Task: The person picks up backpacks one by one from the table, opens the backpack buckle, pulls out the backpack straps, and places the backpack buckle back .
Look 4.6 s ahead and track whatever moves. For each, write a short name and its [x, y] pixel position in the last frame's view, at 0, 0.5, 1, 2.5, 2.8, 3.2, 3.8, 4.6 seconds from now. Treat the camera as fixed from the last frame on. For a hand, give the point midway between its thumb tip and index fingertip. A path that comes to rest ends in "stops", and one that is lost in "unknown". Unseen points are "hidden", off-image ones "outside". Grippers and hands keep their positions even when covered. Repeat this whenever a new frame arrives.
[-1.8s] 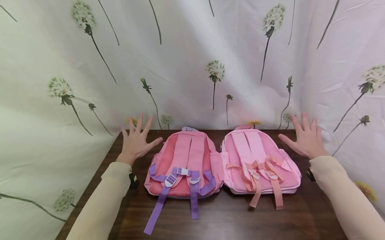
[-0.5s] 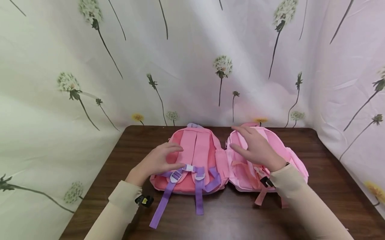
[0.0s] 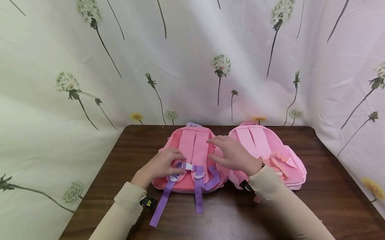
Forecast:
left hand: [178, 167] [179, 166] [180, 161] [177, 161] [177, 161] [176, 157] [181, 148] [180, 151]
right hand: [200, 149] [185, 159] [184, 161] [184, 161] [183, 160] [184, 164] [188, 150] [184, 153]

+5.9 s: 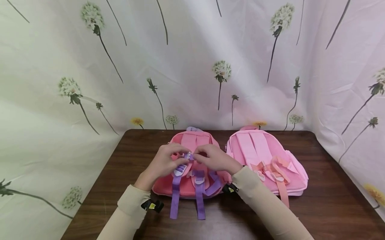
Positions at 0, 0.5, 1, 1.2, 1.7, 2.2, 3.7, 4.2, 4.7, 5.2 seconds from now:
right hand: [186, 158] [188, 157] [186, 158] [188, 158] [193, 157] [196, 157] [186, 158] [189, 159] [187, 158] [190, 158]

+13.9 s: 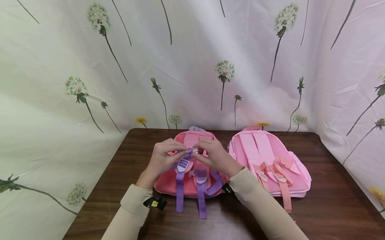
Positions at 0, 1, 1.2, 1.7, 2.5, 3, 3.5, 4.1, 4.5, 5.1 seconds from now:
left hand: [180, 152] [180, 153] [180, 153] [176, 148] [185, 150] stops

